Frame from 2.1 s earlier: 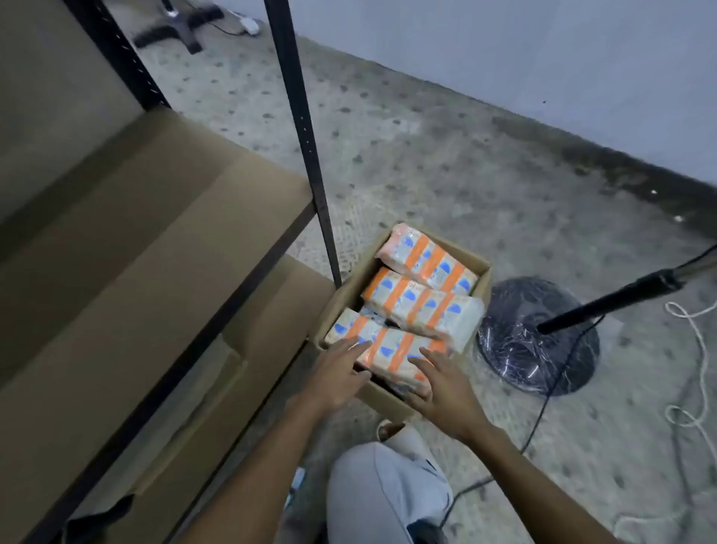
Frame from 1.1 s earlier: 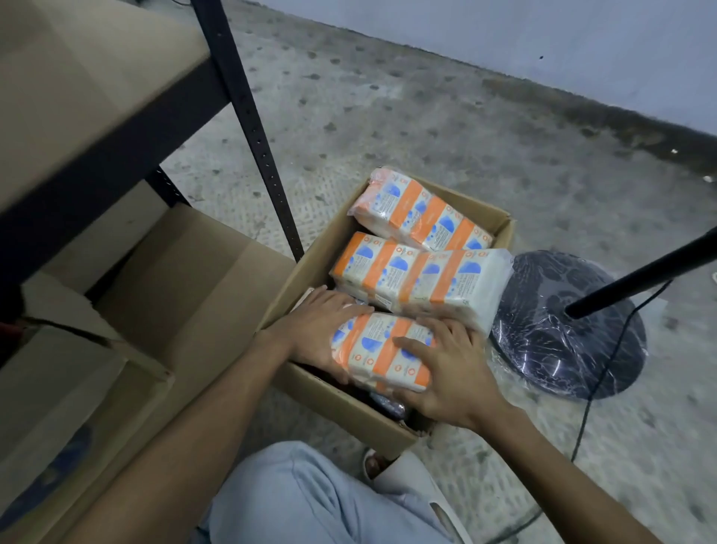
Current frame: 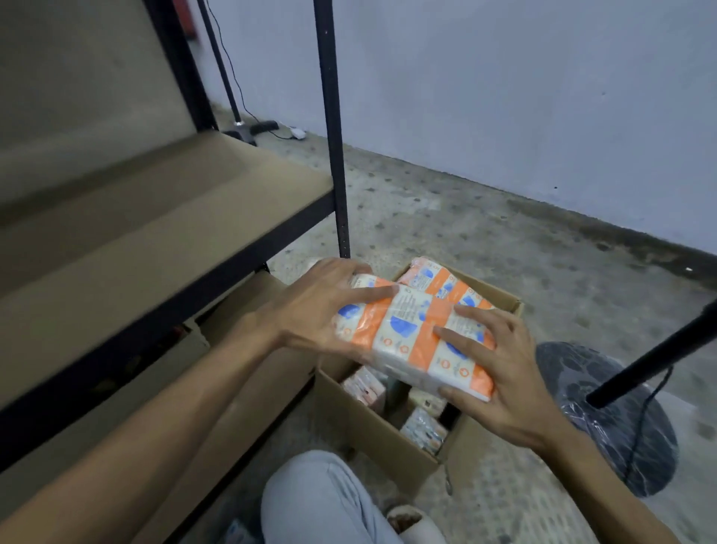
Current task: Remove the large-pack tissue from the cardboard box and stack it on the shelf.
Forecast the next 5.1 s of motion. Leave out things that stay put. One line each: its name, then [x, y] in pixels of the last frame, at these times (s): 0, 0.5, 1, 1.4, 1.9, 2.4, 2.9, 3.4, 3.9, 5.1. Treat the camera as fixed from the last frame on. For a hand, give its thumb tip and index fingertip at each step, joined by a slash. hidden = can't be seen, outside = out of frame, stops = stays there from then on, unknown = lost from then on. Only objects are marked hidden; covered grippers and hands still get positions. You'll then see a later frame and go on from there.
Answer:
large orange-striped tissue pack: [403, 331] [259, 249] [209, 232] [176, 217] [154, 201] [174, 189] [211, 154] [223, 139] [219, 137] [230, 138]
left hand: [374, 349]/[394, 281] [210, 274]/[236, 188] [160, 249]/[169, 183] [126, 239]/[93, 182] [124, 256]/[103, 235] [129, 247]/[115, 228] [170, 212]/[157, 198] [177, 207]/[163, 192] [177, 207]/[162, 191] [181, 215]/[175, 202]
right hand: [438, 382]/[434, 326] [287, 303]/[287, 243] [209, 259]/[216, 217] [162, 256]/[175, 205] [145, 248]/[155, 198] [173, 228]/[180, 184] [213, 186]/[221, 147] [225, 163]/[232, 129] [226, 159]/[230, 126] [251, 173]/[247, 145]

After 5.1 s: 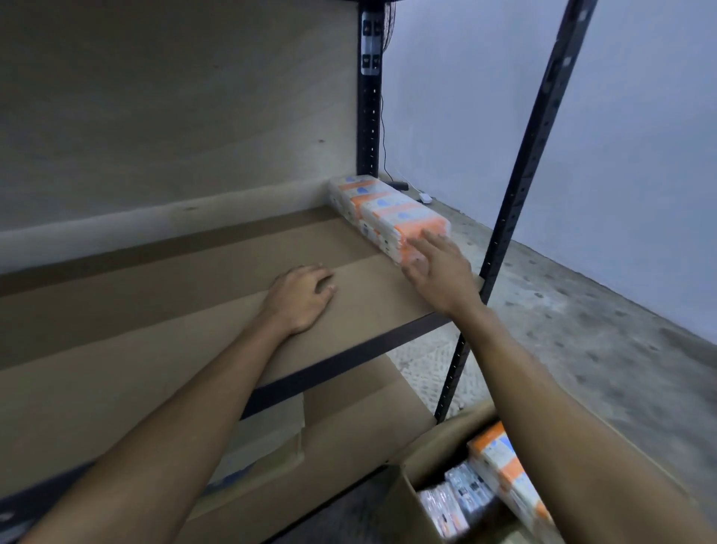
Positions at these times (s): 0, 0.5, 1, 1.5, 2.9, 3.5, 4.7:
large orange-striped tissue pack: [510, 471] [510, 471] [510, 471] [534, 488] [549, 472] [553, 350] [334, 273]
left hand: [334, 283]/[331, 268] [448, 369]/[453, 331] [535, 509]/[538, 458] [560, 532]/[552, 477] [592, 480]/[577, 449] [635, 409]/[604, 342] [312, 290]/[320, 250]
right hand: [406, 261]/[409, 234] [465, 368]/[467, 336] [566, 528]/[569, 488] outside/[590, 509] [626, 511]/[640, 482] [711, 474]/outside [322, 310]/[354, 277]

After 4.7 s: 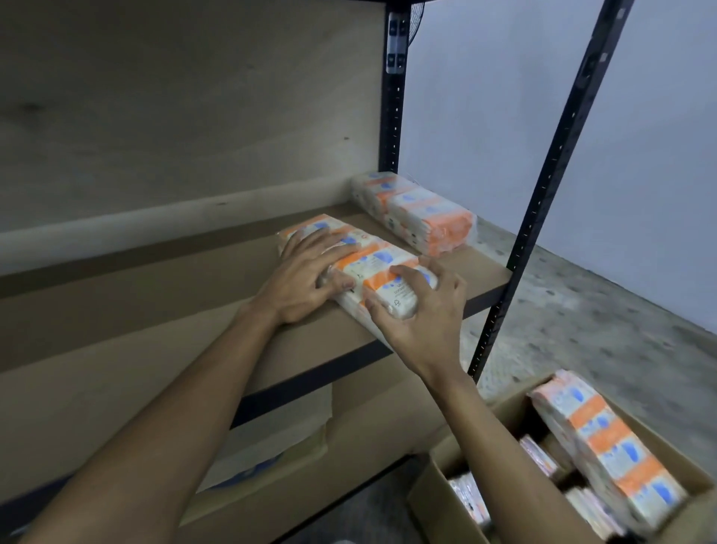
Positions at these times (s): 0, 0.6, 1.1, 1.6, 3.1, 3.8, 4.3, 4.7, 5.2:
large orange-striped tissue pack: [356, 267] [343, 261] [359, 231] [410, 178] [403, 178] [409, 178] stops
left hand: [351, 278]/[356, 241] [316, 291]/[297, 270] [325, 278]/[311, 263] [360, 261]/[349, 248] [360, 259]/[351, 244] [357, 261]/[350, 248] [412, 300]/[410, 273] [536, 383]/[543, 345] [590, 467]/[584, 427]
right hand: [366, 295]/[394, 265] [359, 302]/[383, 260] [373, 260]/[400, 227] [427, 195]/[453, 167] [414, 200]/[439, 171] [431, 210]/[455, 175] [472, 309]/[474, 280] [569, 414]/[576, 379] [616, 484]/[631, 460]

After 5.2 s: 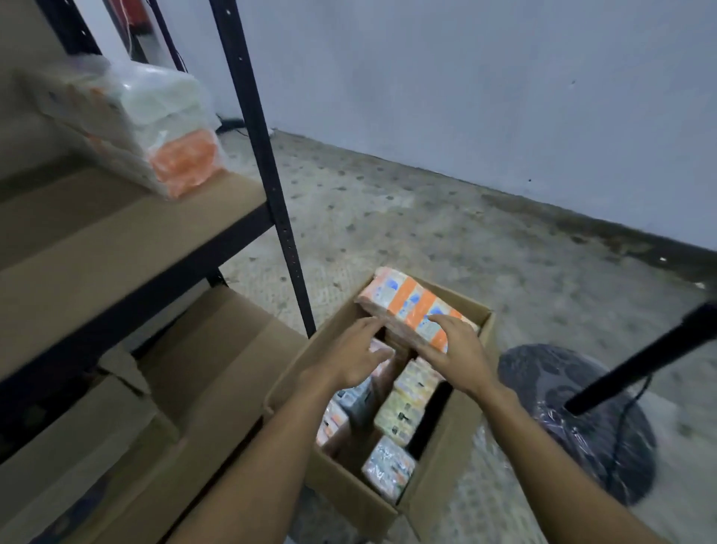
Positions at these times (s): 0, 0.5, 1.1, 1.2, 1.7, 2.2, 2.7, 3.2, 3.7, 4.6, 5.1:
large orange-striped tissue pack: [414, 310] [416, 300] [415, 304] [414, 303] [414, 293] [372, 274] [117, 262] outside outside outside outside
left hand: [390, 347]/[386, 314] [408, 321]/[401, 291] [405, 323]/[403, 286] [404, 321]/[402, 287] [400, 300]/[397, 270] [356, 280]/[348, 232] [96, 267]/[85, 191] outside outside outside outside
right hand: [415, 350]/[428, 323] [410, 328]/[434, 293] [407, 338]/[429, 296] [405, 338]/[428, 297] [401, 313]/[419, 269] [358, 294]/[377, 232] [115, 298]/[146, 190] outside outside [6, 334]/[11, 247] outside

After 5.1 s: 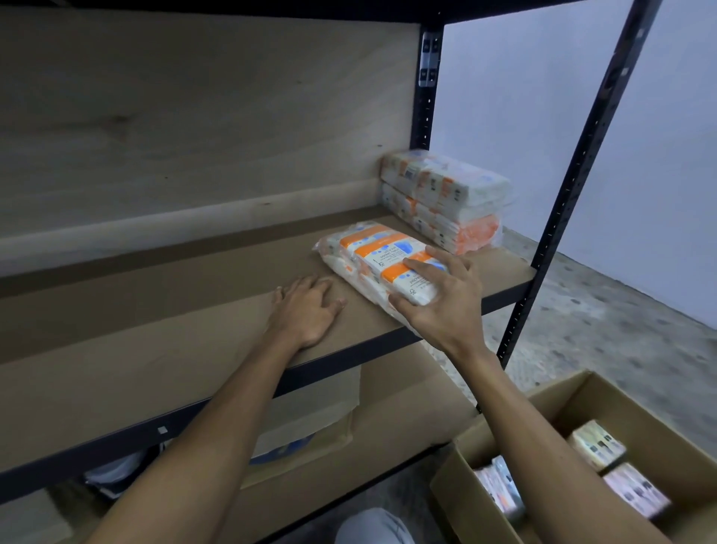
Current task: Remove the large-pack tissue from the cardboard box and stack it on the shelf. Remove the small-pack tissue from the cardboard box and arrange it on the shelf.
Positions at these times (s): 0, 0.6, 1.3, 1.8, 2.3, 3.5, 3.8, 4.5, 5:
large orange-striped tissue pack: [383, 265] [445, 178] [445, 150] [437, 149] [436, 148] [444, 151] stops
left hand: [342, 295]/[330, 277] [381, 273]/[372, 257] [385, 260]/[378, 246] [385, 259]/[378, 245] [385, 260]/[379, 245] [398, 269]/[392, 258] [478, 305]/[471, 281] [577, 493]/[562, 450] outside/[544, 515]
right hand: [391, 293]/[406, 260] [451, 192]/[473, 161] [459, 152]/[473, 132] [446, 149]/[460, 133] [449, 151]/[462, 133] [489, 215]/[493, 194] [512, 290]/[518, 266] [586, 491]/[588, 460] [573, 540]/[570, 498]

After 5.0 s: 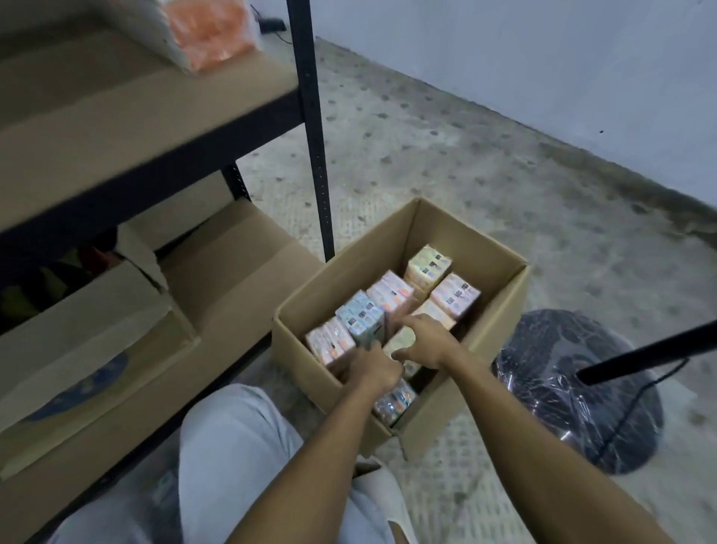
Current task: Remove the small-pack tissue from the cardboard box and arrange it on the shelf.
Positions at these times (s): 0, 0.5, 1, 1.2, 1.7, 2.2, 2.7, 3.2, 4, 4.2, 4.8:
small blue tissue pack: [394, 402] [398, 399] [394, 397] [387, 392] [381, 375] [366, 376] [251, 367] hidden outside outside outside
small yellow tissue pack: [403, 345] [406, 352] [405, 354] [404, 351] [411, 342] [428, 334] [419, 264] [176, 64] outside outside outside
left hand: [398, 364]/[375, 344] [415, 386]/[393, 362] [412, 388]/[390, 360] [401, 384]/[385, 358] [403, 367]/[381, 342] [398, 357]/[379, 335] [292, 318]/[285, 272] outside outside outside outside
right hand: [392, 357]/[394, 322] [399, 357]/[391, 329] [393, 356]/[390, 334] [391, 360]/[391, 335] [402, 361]/[400, 323] [426, 343]/[428, 300] [429, 272]/[446, 213] [231, 74]/outside [21, 146]/outside [12, 155]/[6, 57] outside

